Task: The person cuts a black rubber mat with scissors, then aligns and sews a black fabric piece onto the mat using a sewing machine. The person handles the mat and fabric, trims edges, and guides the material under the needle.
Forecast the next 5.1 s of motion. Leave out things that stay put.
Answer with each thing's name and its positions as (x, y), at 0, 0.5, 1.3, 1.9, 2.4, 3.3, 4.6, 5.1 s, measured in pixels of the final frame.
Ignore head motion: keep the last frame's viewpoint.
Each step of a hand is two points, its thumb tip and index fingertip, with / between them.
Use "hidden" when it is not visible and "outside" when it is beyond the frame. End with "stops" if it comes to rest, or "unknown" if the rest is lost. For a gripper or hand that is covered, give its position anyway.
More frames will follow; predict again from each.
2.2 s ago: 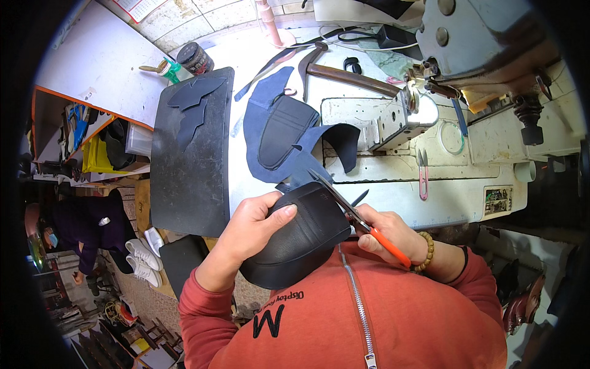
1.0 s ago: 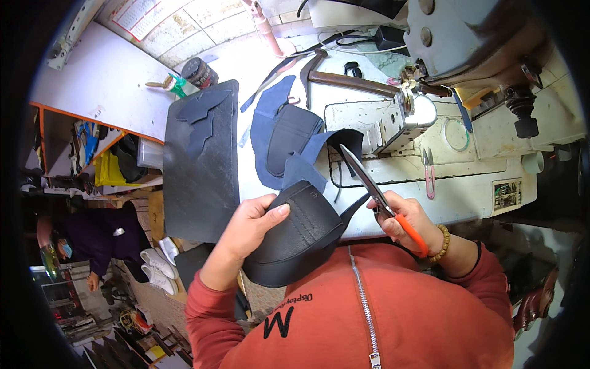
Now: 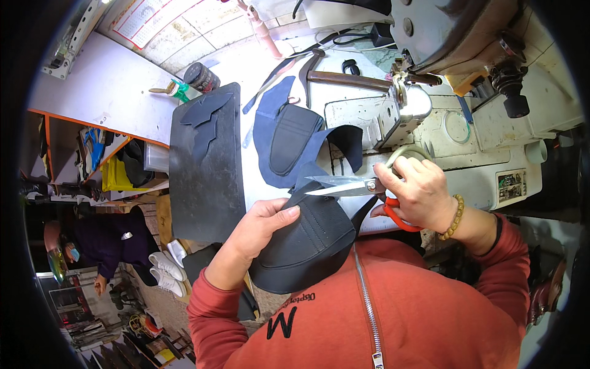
large orange-handled scissors: (372, 186) (378, 180) (384, 178) (385, 184) (391, 183) (362, 156) (347, 151) (354, 154)
black leather shoe upper: (306, 235) (308, 237) (307, 236) (309, 236) (311, 224) (326, 210) (327, 217) (330, 219)
left hand: (296, 205)/(306, 211) (298, 210)/(309, 208) (299, 212)/(309, 212) (301, 212)/(313, 212) (291, 200)/(303, 197) (290, 204)/(264, 180) (290, 191)/(292, 192) (290, 192)/(293, 193)
right hand: (378, 207)/(379, 169) (385, 197)/(382, 156) (401, 178)/(392, 157) (395, 197)/(393, 169) (379, 208)/(382, 182) (352, 202)/(344, 161) (348, 186)/(330, 158) (348, 192)/(336, 157)

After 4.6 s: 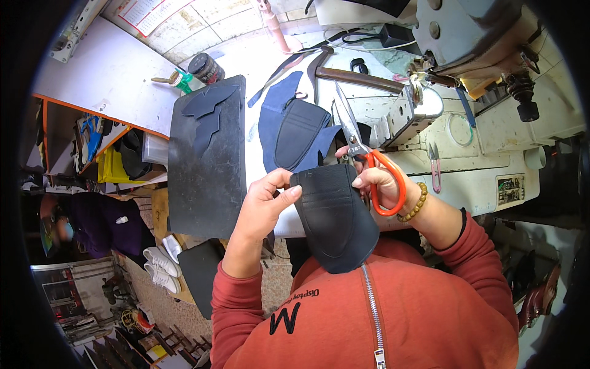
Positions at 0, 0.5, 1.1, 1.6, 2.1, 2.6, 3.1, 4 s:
large orange-handled scissors: (358, 148) (365, 151) (390, 176) (388, 182) (423, 182) (457, 145) stops
black leather shoe upper: (332, 214) (336, 216) (317, 218) (317, 220) (310, 210) (257, 128) stops
small black leather scrap: hidden hidden hidden hidden hidden (302, 189) (296, 186) (296, 223)
left hand: (299, 186)/(300, 187) (298, 187)/(301, 188) (295, 187)/(300, 180) (295, 188)/(300, 181) (280, 180)/(286, 170) (224, 158)/(210, 156) (354, 191)/(342, 164) (355, 232)/(354, 224)
right hand: (357, 182)/(339, 154) (358, 188)/(346, 153) (388, 211)/(394, 170) (387, 212)/(391, 175) (411, 205)/(422, 171) (460, 161)/(466, 141) (459, 166)/(466, 151) (411, 227)/(402, 204)

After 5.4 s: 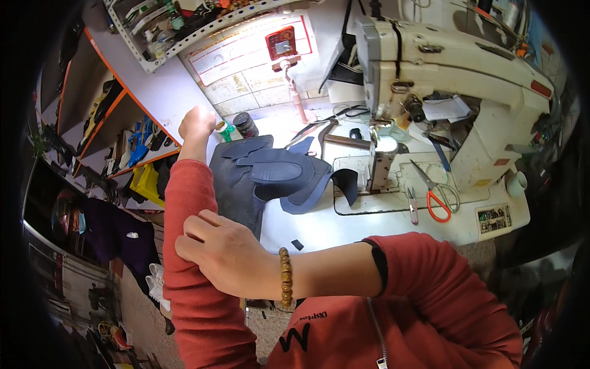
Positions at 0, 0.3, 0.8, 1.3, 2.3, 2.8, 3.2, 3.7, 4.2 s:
black leather shoe upper: (278, 173) (278, 173) (285, 172) (290, 173) (346, 229) (351, 231) (367, 227) (373, 216) (332, 210)
shoe upper with blue lining showing: (309, 192) (309, 192) (309, 192) (309, 192) (309, 192) (309, 192) (309, 192) (300, 160) (249, 150)
left hand: (210, 114)/(205, 118) (206, 117)/(210, 123) (269, 164)/(267, 156) (289, 173)/(297, 155) (320, 203)/(331, 194) (328, 199)/(342, 192) (315, 221)/(317, 215) (287, 186)/(289, 181) (224, 180)/(222, 162)
right hand: (197, 256)/(190, 250) (237, 331)/(240, 330) (396, 224)/(398, 208) (417, 209)/(415, 197) (347, 204)/(337, 201) (356, 204)/(342, 201) (389, 197)/(386, 192) (394, 211)/(391, 202) (342, 246)/(338, 245)

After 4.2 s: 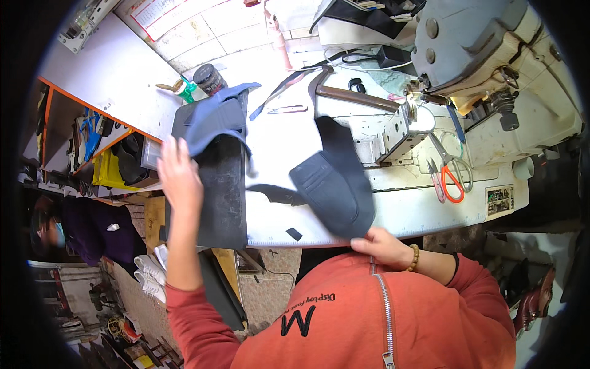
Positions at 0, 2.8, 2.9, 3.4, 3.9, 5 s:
large orange-handled scissors: (447, 159) (447, 159) (447, 159) (445, 158) (431, 230) (456, 165)
black leather shoe upper: (334, 189) (330, 177) stops
long black fabric strip: (286, 83) (326, 224) (332, 220) (362, 224) (364, 235) (316, 236)
left hand: (189, 163)/(182, 141) (320, 198)/(321, 197) (327, 198)/(327, 198) (370, 195)/(371, 201) (377, 207)/(377, 212) (291, 211)/(292, 209)
right hand: (352, 240)/(344, 234) (329, 213)/(326, 220) (347, 216)/(347, 212) (455, 177)/(458, 158) (420, 245)/(421, 218) (459, 182)/(464, 163)

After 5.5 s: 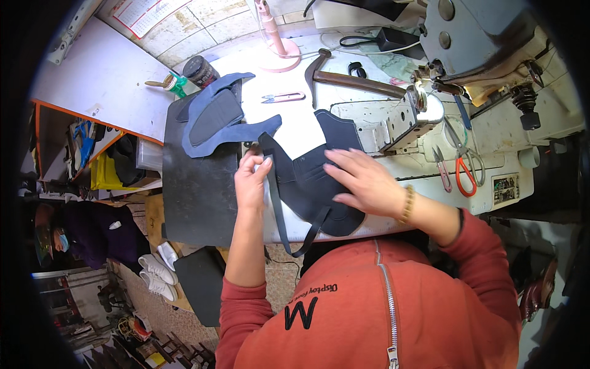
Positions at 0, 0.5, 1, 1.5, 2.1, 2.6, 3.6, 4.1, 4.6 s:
black leather shoe upper: (318, 180) (329, 193) (339, 211) (337, 207) (331, 198) (343, 214) (370, 207) (389, 217) (413, 245)
long black fabric strip: (277, 208) (286, 198) (300, 187) (272, 254) (301, 252) (323, 198) (335, 218) (347, 212) (367, 234)
left hand: (269, 162)/(267, 166) (278, 162)/(274, 165) (275, 155)/(276, 156) (251, 225)/(245, 225) (292, 235)/(281, 229) (329, 183)/(317, 186) (339, 174)/(330, 153) (348, 159)/(345, 151) (371, 176)/(366, 167)
right hand: (344, 195)/(336, 166) (315, 186)/(308, 159) (319, 186)/(335, 187) (334, 170)/(343, 179) (339, 167)/(324, 164) (330, 176)/(333, 170) (346, 165)/(348, 169) (373, 197)/(380, 160) (398, 212)/(399, 200)

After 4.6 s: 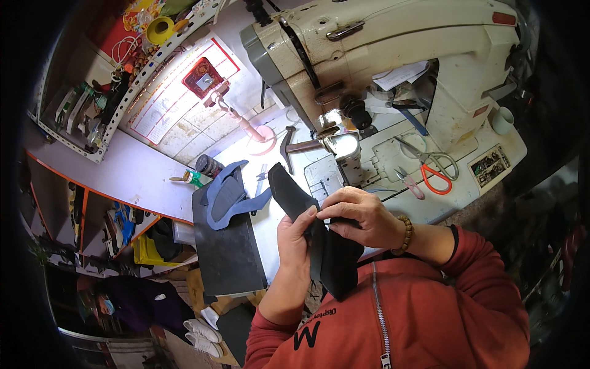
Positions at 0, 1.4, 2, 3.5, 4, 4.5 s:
black leather shoe upper: (332, 242) (370, 193) (369, 196) (373, 195) (371, 192) (363, 193)
long black fabric strip: (317, 247) (338, 193) (338, 194) (337, 196) stops
left hand: (311, 209)/(310, 204) (332, 157)/(330, 143) (330, 159)/(331, 150) stops
right hand: (333, 226)/(324, 217) (351, 153)/(357, 138) (351, 153)/(355, 146) (347, 147)/(356, 132) (348, 146)/(359, 136) (332, 154)/(337, 137)

